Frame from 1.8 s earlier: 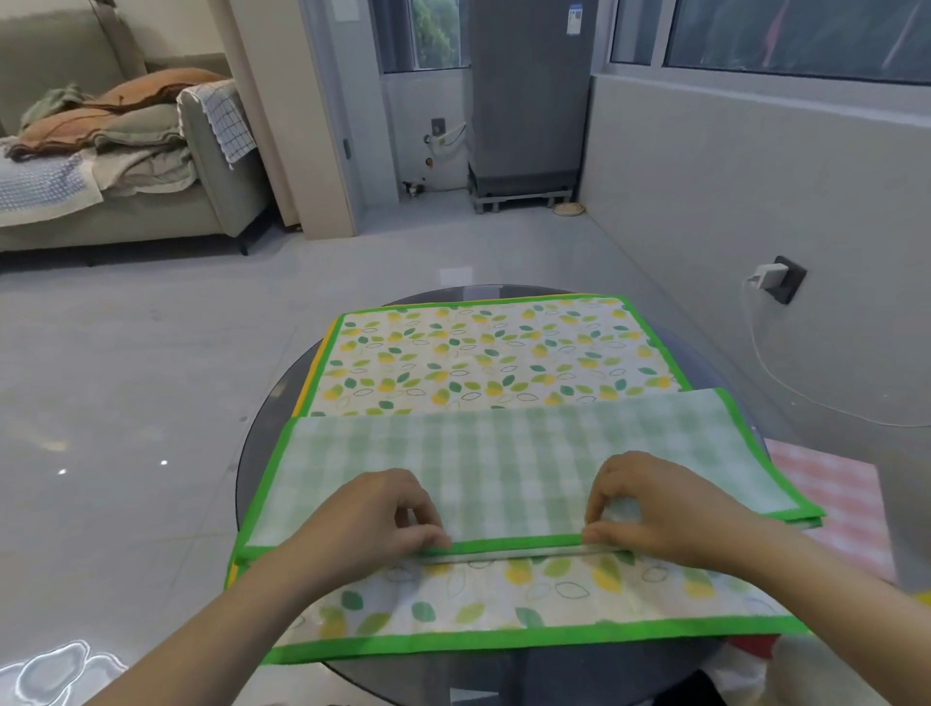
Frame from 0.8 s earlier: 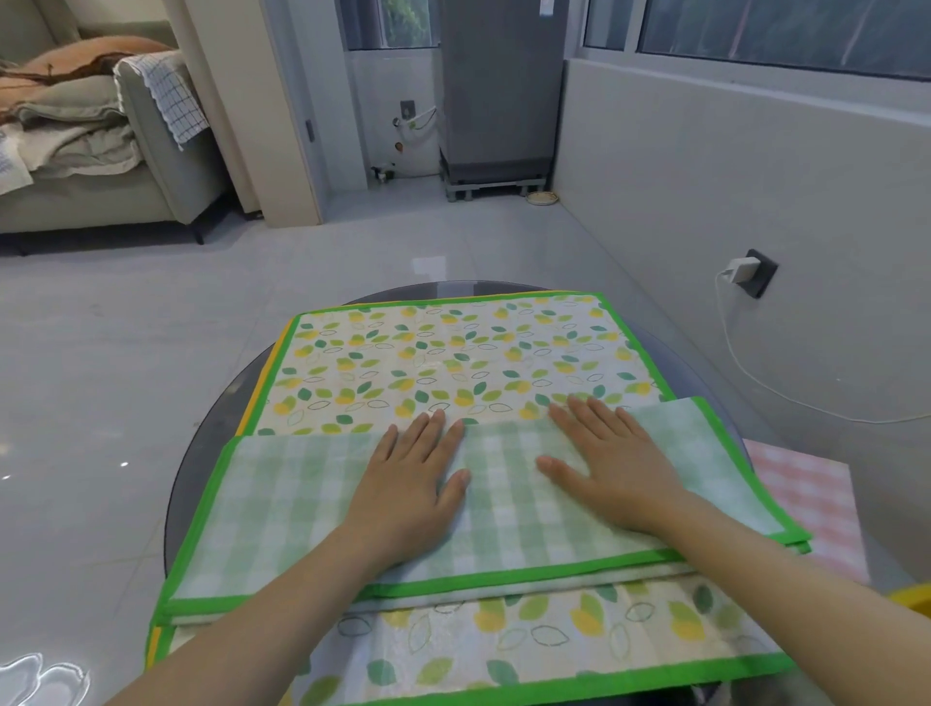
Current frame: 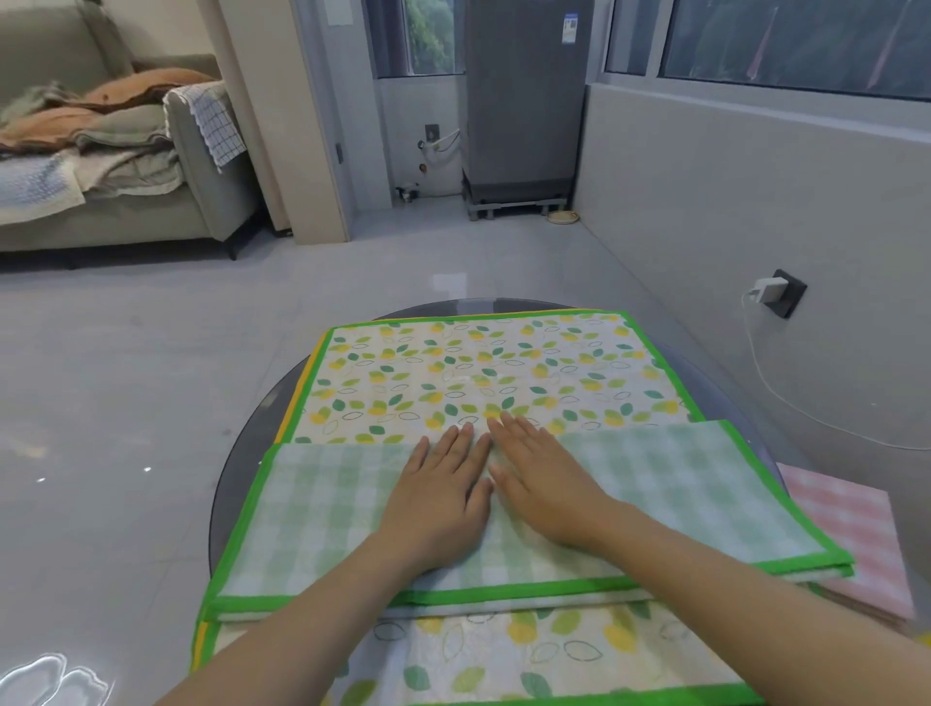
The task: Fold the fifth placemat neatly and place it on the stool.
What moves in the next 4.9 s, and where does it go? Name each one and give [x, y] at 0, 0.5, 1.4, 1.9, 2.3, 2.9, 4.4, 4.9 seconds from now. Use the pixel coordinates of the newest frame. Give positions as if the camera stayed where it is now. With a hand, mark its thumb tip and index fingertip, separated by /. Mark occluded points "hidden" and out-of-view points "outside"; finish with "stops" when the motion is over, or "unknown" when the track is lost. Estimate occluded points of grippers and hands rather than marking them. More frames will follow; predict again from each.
green checkered placemat: [509, 512] [516, 512] [517, 507] [577, 512] [601, 515] [617, 511] [595, 482] [598, 476]
left hand: [487, 469]/[486, 421] [341, 471]/[335, 427] [293, 435]/[290, 416] [427, 360]/[419, 374] [559, 420]/[530, 410] [553, 436]/[547, 435] [563, 498]/[546, 438] [566, 461]/[546, 465]
right hand: [491, 459]/[491, 411] [483, 471]/[484, 417] [406, 594]/[414, 468] [463, 492]/[468, 441] [556, 459]/[558, 469] [564, 526]/[579, 470] [617, 509]/[615, 438] [627, 480]/[628, 442]

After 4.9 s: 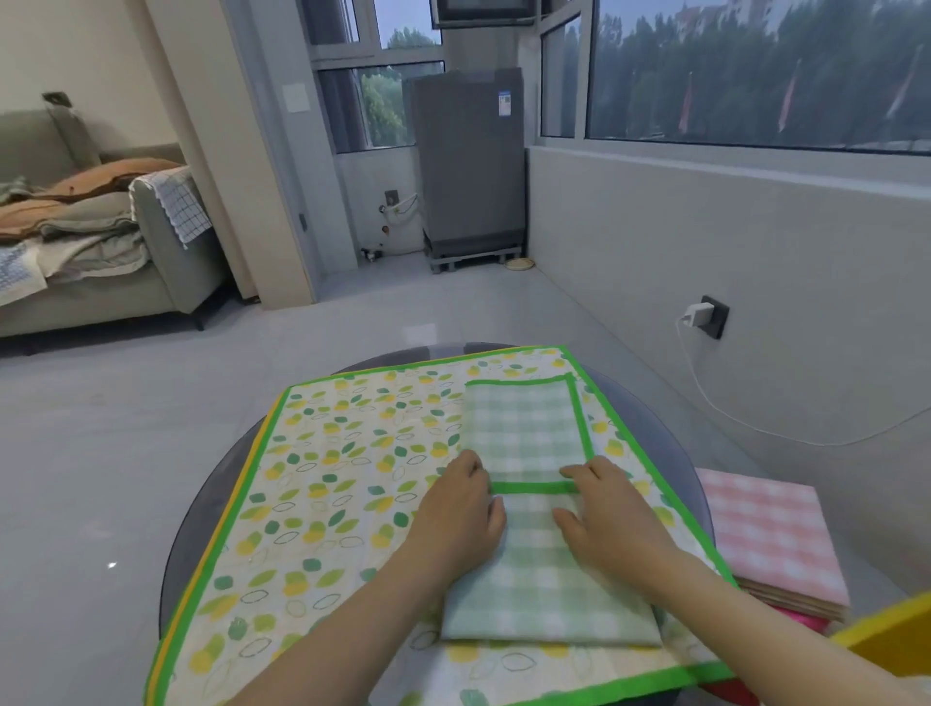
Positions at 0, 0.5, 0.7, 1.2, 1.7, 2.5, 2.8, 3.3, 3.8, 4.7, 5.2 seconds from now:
green checkered placemat: [532, 498] [536, 493] [534, 491] [534, 492] [548, 550] [545, 554] [537, 549] [556, 551] [661, 461] [845, 425] [762, 523]
left hand: [501, 487]/[486, 494] [474, 443]/[449, 445] [474, 441]/[461, 452] [436, 432]/[461, 462] [480, 474]/[486, 484] [524, 521]/[511, 469] [475, 504]/[439, 468] [486, 480]/[468, 482] [590, 356]/[578, 381] [773, 422]/[762, 405] [712, 550]/[705, 528]
right hand: [556, 498]/[557, 463] [580, 453]/[600, 462] [583, 450]/[595, 457] [605, 425]/[595, 454] [582, 461]/[583, 471] [560, 524]/[551, 461] [587, 496]/[609, 455] [611, 477]/[618, 473] [750, 367]/[761, 384] [916, 459]/[926, 440] [819, 577]/[814, 563]

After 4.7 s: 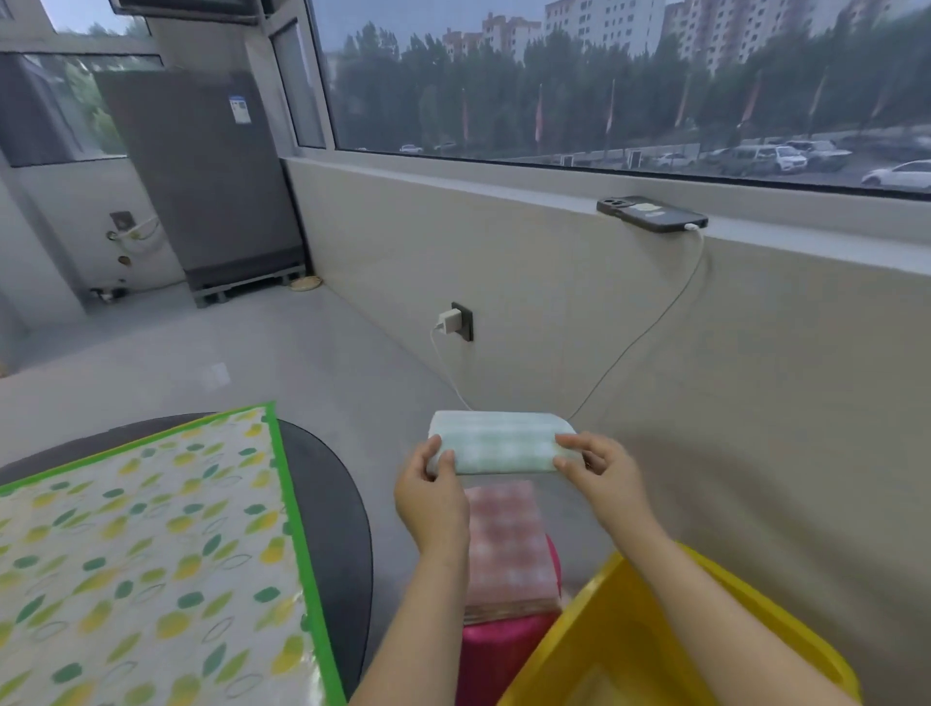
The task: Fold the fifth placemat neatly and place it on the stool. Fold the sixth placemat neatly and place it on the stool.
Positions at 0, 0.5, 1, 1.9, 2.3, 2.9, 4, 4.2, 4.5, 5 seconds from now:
green checkered placemat: [502, 441] [489, 534] stops
lemon print placemat: [138, 560] [138, 560] [138, 560] [138, 560] [138, 560] [138, 560] [138, 638] [120, 643] [99, 639] [115, 648]
left hand: [445, 453]/[438, 435] [445, 585]/[440, 560] [440, 597]/[439, 576] [358, 473]/[342, 436] outside outside outside outside outside outside
right hand: [555, 459]/[556, 442] [534, 575]/[531, 561] [533, 583]/[525, 559] [422, 453]/[407, 417] [57, 634]/[15, 597] outside outside outside outside outside

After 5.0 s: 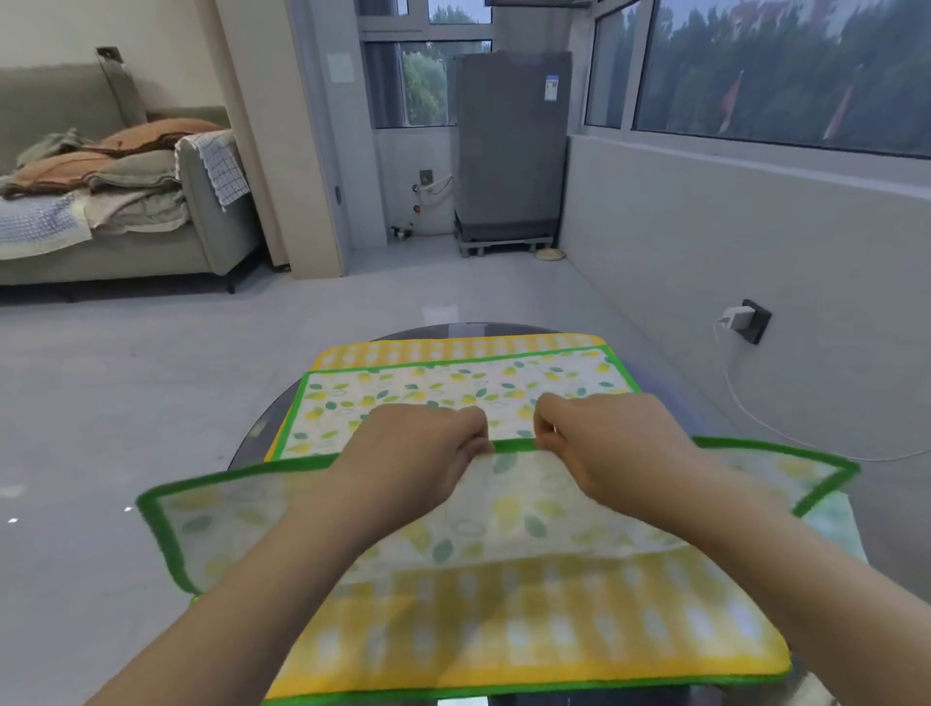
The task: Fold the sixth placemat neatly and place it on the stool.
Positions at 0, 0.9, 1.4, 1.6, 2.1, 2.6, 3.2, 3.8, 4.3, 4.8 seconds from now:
lemon print placemat: [487, 466] [466, 460] [467, 457] [456, 457] [464, 451] [474, 452] [466, 442] [479, 457] [490, 447] [516, 518]
left hand: [492, 421]/[483, 428] [496, 494]/[494, 440] [494, 493]/[492, 438] [495, 494]/[492, 437] [500, 490]/[492, 437] [360, 487]/[366, 438] [408, 408]/[411, 404] [439, 362]/[430, 364] [450, 336]/[440, 339] [469, 487]/[452, 490]
right hand: [531, 419]/[545, 427] [501, 435]/[505, 433] [520, 469]/[512, 430] [584, 452]/[579, 417] [519, 454]/[512, 415] [506, 464]/[490, 424] [501, 392]/[496, 379] [497, 357]/[504, 355] [527, 336]/[537, 330] [582, 471]/[592, 466]

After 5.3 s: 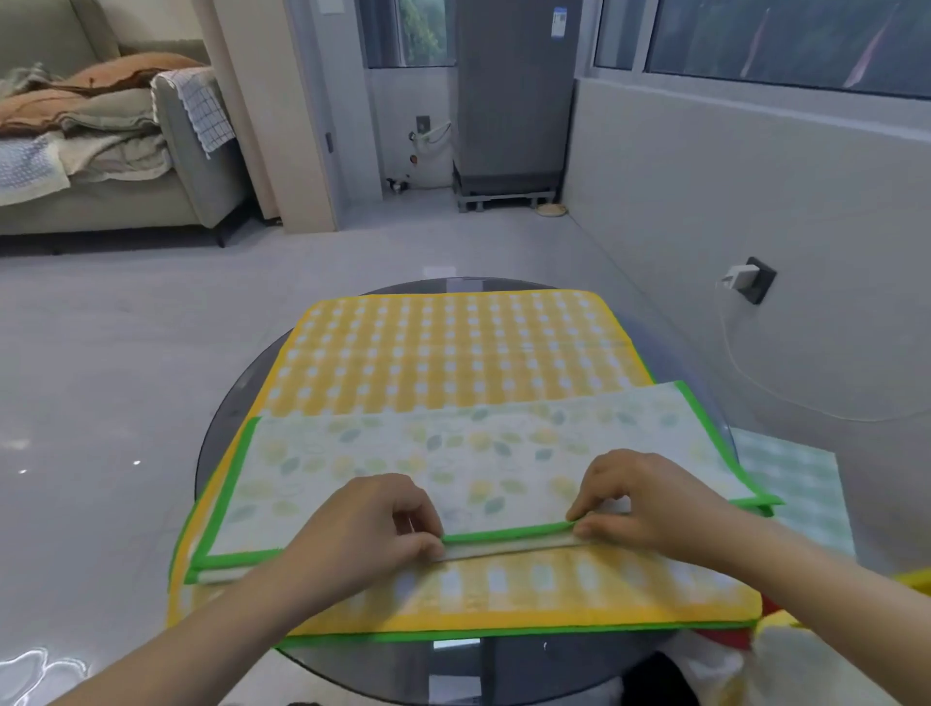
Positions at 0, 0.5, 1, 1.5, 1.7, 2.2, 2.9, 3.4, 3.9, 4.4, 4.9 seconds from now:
lemon print placemat: [487, 473] [486, 475] [480, 474] [473, 476] [467, 477] [467, 474] [487, 471] [492, 472] [489, 468] [551, 464] [576, 470]
left hand: [443, 548]/[436, 543] [472, 488]/[465, 493] [477, 438]/[473, 392] [480, 437]/[475, 387] [480, 439]/[477, 387] [475, 433]/[472, 388] [320, 441]/[318, 403] [318, 435]/[307, 409] [303, 378]/[303, 360] [447, 322]/[450, 323] [540, 391]/[526, 390]
right hand: [567, 529]/[563, 519] [558, 541]/[571, 523] [518, 488]/[532, 471] [570, 425]/[564, 382] [610, 415]/[613, 374] [523, 407]/[521, 366] [467, 427]/[470, 383] [382, 480]/[383, 422] [379, 528]/[380, 428] [494, 380]/[480, 397] [536, 455]/[542, 417]

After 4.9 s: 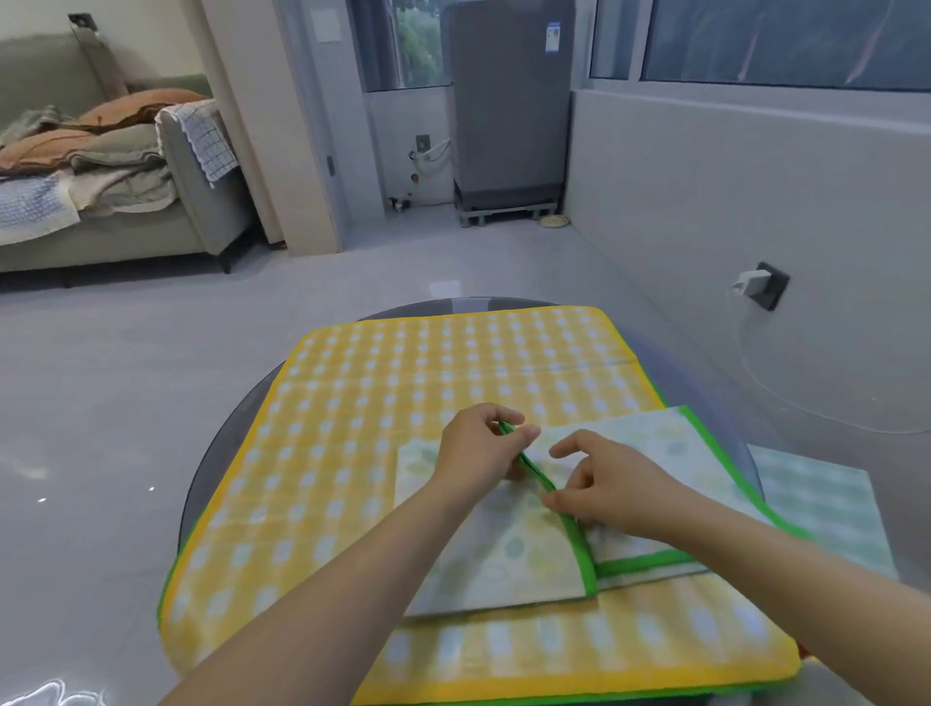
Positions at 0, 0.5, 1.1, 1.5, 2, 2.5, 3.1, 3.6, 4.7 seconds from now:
lemon print placemat: [582, 509] [575, 505] [604, 484] [607, 479] [601, 486] [606, 483] [602, 475] [605, 480] [629, 539]
left hand: [540, 423]/[526, 421] [517, 440]/[521, 429] [552, 483]/[535, 461] [551, 478]/[548, 426] [557, 479]/[549, 428] [538, 411]/[523, 406] [536, 398]/[531, 416] [500, 389]/[524, 426] [620, 484]/[623, 436]
right hand: [538, 494]/[544, 451] [540, 490]/[556, 448] [605, 442]/[580, 428] [565, 474]/[562, 426] [625, 480]/[643, 425] [657, 439]/[669, 425] [665, 419]/[675, 436] [693, 400]/[675, 431] [643, 467]/[642, 445]

